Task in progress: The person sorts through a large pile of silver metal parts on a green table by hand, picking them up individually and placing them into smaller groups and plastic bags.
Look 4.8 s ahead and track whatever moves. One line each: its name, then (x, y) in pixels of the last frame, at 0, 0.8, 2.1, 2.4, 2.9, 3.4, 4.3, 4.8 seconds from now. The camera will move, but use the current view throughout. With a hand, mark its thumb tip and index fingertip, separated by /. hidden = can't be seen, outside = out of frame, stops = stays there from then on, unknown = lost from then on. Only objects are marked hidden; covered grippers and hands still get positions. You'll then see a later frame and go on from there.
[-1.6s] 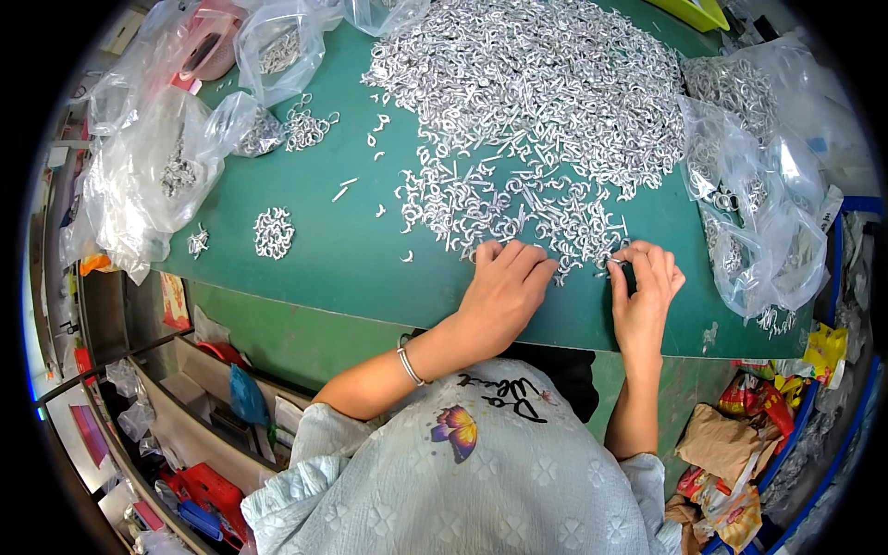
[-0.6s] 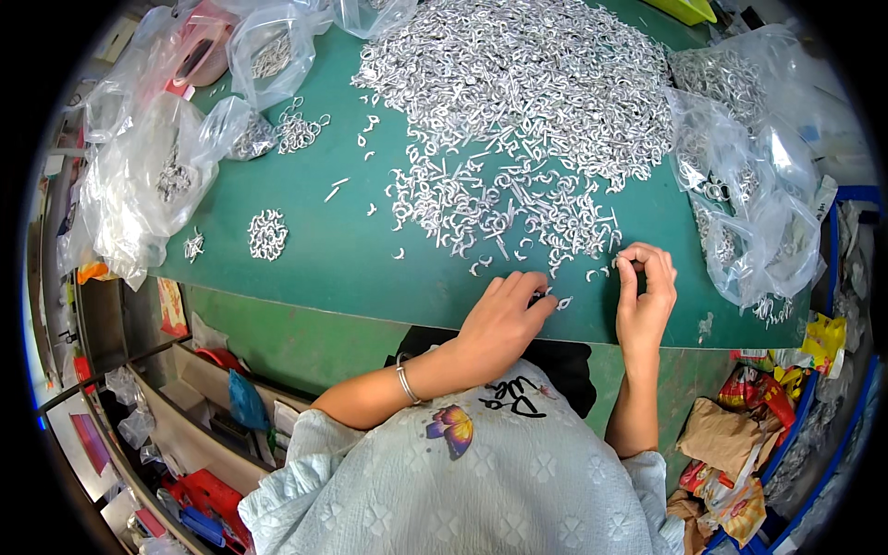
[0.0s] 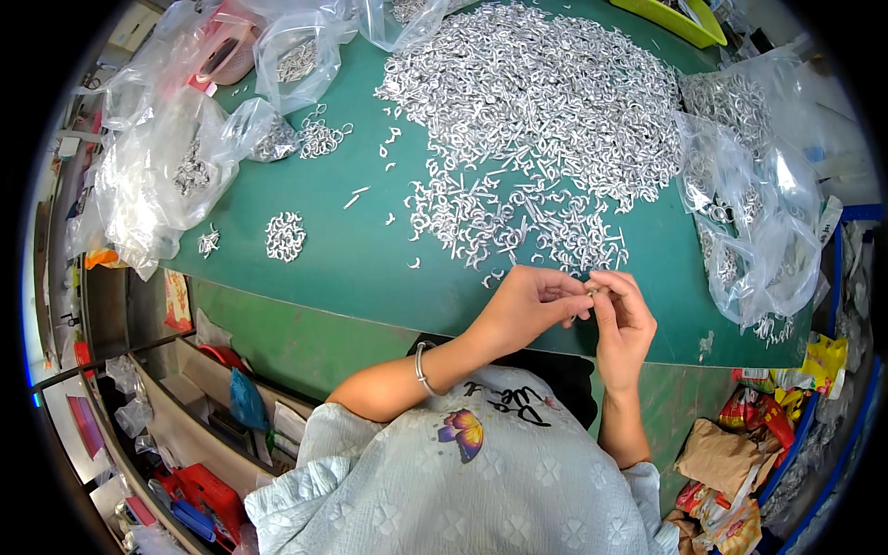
small curved silver metal part: (591, 293) (572, 304) (573, 336) (563, 335) (558, 321) (554, 310) hidden hidden
handful of silver metal loops: hidden hidden hidden hidden hidden hidden (538, 337) (531, 362)
left hand: (584, 304)/(588, 297) (561, 312)/(572, 292) (560, 328)/(563, 321) (555, 328)/(558, 322) (541, 339)/(563, 332) (511, 276)/(525, 254) (534, 314)/(555, 331) (529, 356)/(554, 350)
right hand: (592, 293)/(589, 279) (579, 307)/(581, 298) (579, 317)/(571, 331) (573, 322)/(563, 337) (559, 332)/(560, 342) (559, 313)/(566, 320) (561, 340)/(565, 335) (549, 351)/(556, 345)

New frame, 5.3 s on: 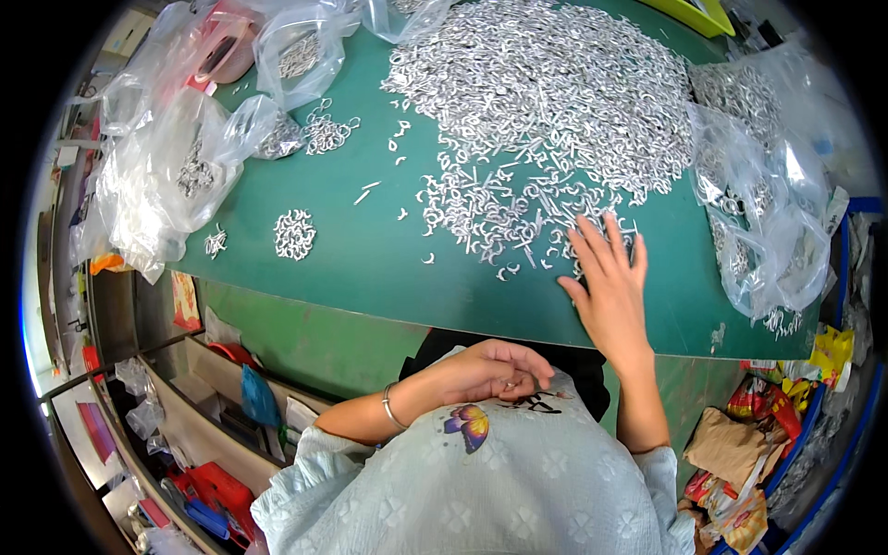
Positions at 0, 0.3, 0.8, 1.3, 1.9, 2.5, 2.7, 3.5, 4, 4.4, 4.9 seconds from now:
handful of silver metal loops: (509, 384) (477, 346) (439, 316) (437, 304) (439, 323) hidden hidden hidden hidden (439, 277) (435, 296)
small heap of silver metal parts: (520, 219) (507, 215) (490, 208) (477, 216) (477, 211) (488, 214) (489, 214) (488, 219) (499, 226) (497, 216) (505, 218)
left hand: (524, 375)/(549, 371) (497, 326)/(521, 313) (454, 298)/(475, 279) (443, 270)/(475, 257) (449, 280)/(475, 275) (461, 229)/(454, 214) (460, 229)/(455, 218) (466, 252)/(468, 248) (480, 235)/(479, 225) (452, 248)/(465, 264) (435, 257)/(459, 258)
right hand: (568, 279)/(578, 236) (527, 276)/(528, 226) (465, 210)/(472, 198) (515, 220)/(517, 220) (471, 227)/(469, 209) (487, 239)/(488, 225) (488, 242)/(489, 227) (488, 232)/(484, 207) (520, 227)/(516, 209) (480, 235)/(463, 192) (440, 243)/(419, 200)

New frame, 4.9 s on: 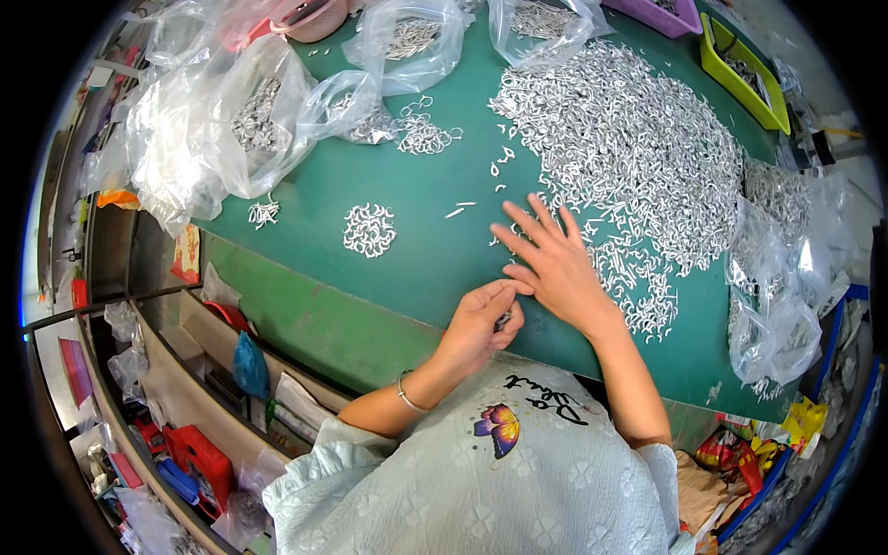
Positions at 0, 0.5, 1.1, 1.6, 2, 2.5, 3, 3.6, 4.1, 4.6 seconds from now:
handful of silver metal loops: (502, 321) hidden hidden hidden hidden hidden (545, 193) (559, 231) (540, 221) hidden
left hand: (510, 285)/(529, 290) (508, 305)/(514, 286) (549, 232)/(546, 216) (554, 236)/(548, 232) (566, 206)/(566, 211) (570, 213)/(571, 200) (569, 200)/(569, 191) (575, 200)/(579, 223) (554, 194)/(565, 214) (558, 212)/(574, 215)
right hand: (511, 271)/(503, 228) (544, 248)/(544, 208) (576, 237)/(576, 222) (582, 225)/(594, 223) (585, 229)/(592, 228) (596, 212)/(597, 208) (617, 206)/(618, 207) (609, 223)/(600, 214) (571, 188)/(578, 177) (598, 191)/(599, 185)

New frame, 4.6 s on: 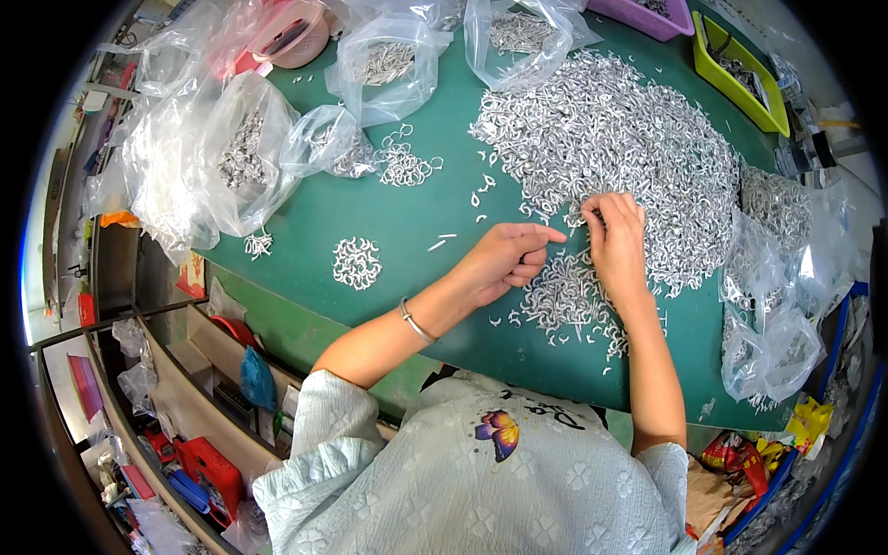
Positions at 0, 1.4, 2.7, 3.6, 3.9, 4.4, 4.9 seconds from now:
handful of silver metal loops: hidden hidden (491, 218) (522, 235) (546, 270) (527, 254) hidden
left hand: (544, 238)/(561, 239) (546, 217)/(544, 213) (505, 179)/(514, 195) (540, 218)/(547, 221) (563, 243)/(573, 262) (547, 236)/(563, 231) (545, 253)/(557, 239)
right hand: (586, 214)/(587, 207) (591, 230)/(600, 196) (555, 228)/(559, 212) (606, 241)/(604, 229) (596, 246)/(602, 227) (600, 287)/(605, 253) (587, 262)/(587, 229)

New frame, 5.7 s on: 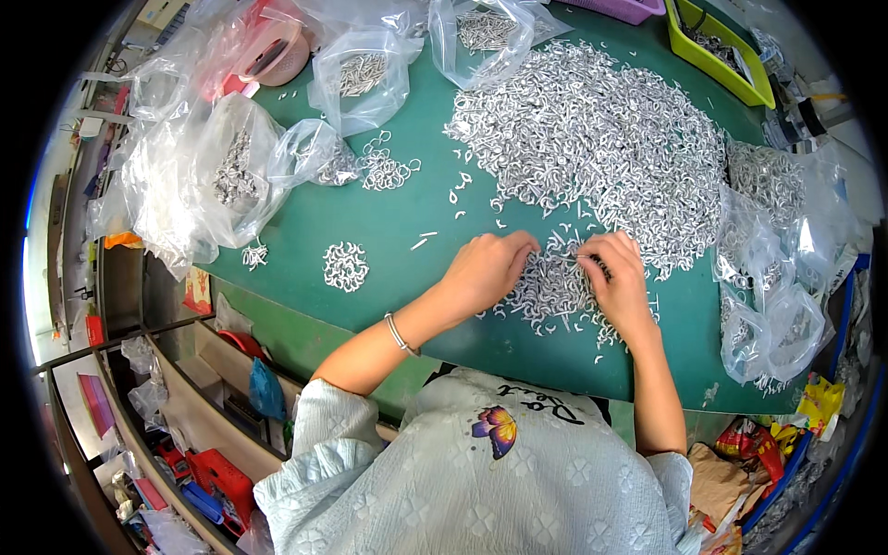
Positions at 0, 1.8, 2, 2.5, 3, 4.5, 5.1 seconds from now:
handful of silver metal loops: hidden (535, 276) (549, 283) (552, 295) hidden hidden hidden
small heap of silver metal parts: (555, 284) (555, 284) (555, 284) (555, 284) (555, 284) (620, 310) (588, 294)
left hand: (524, 250)/(535, 239) (514, 232)/(550, 219) (541, 246)/(559, 221) (560, 273)/(558, 224) (540, 264)/(574, 255) (640, 282)/(656, 259) (566, 301)/(583, 265)
right hand: (582, 257)/(585, 251) (601, 261)/(562, 235) (597, 257)/(556, 233) (568, 264)/(545, 258) (547, 296)/(539, 278) (663, 339)/(668, 330) (652, 302)/(656, 292)

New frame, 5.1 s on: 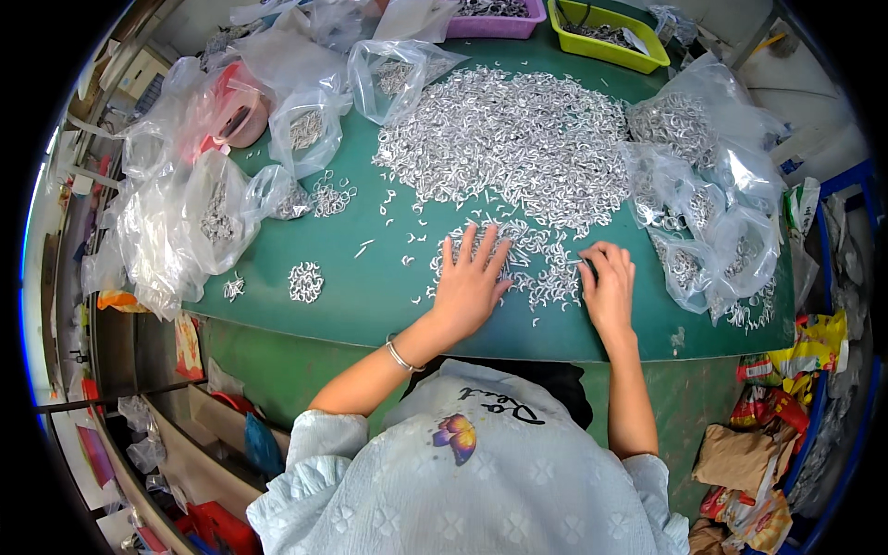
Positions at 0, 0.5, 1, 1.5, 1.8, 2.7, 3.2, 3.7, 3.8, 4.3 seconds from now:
small heap of silver metal parts: (506, 261) (496, 260) (503, 257) (490, 232) (479, 230) stops
straight silver metal pin: hidden hidden hidden hidden hidden hidden (484, 259) (511, 293) (515, 293) hidden
left hand: (502, 284)/(507, 246) (521, 336)/(544, 303) (491, 297)/(497, 251) (478, 270)/(491, 234) (469, 283)/(479, 256) (465, 247)/(472, 236) (475, 262)/(482, 253) (497, 293)/(502, 287) (499, 292)/(503, 286) (408, 102)/(406, 96)
right hand: (586, 267)/(587, 256) (587, 300)/(597, 268) (506, 312)/(523, 260) (515, 256)/(513, 218) (534, 275)/(531, 245) (552, 275)/(550, 255) (546, 287)/(544, 268) (518, 301)/(519, 292) (523, 297)/(522, 289) (529, 297)/(526, 291)

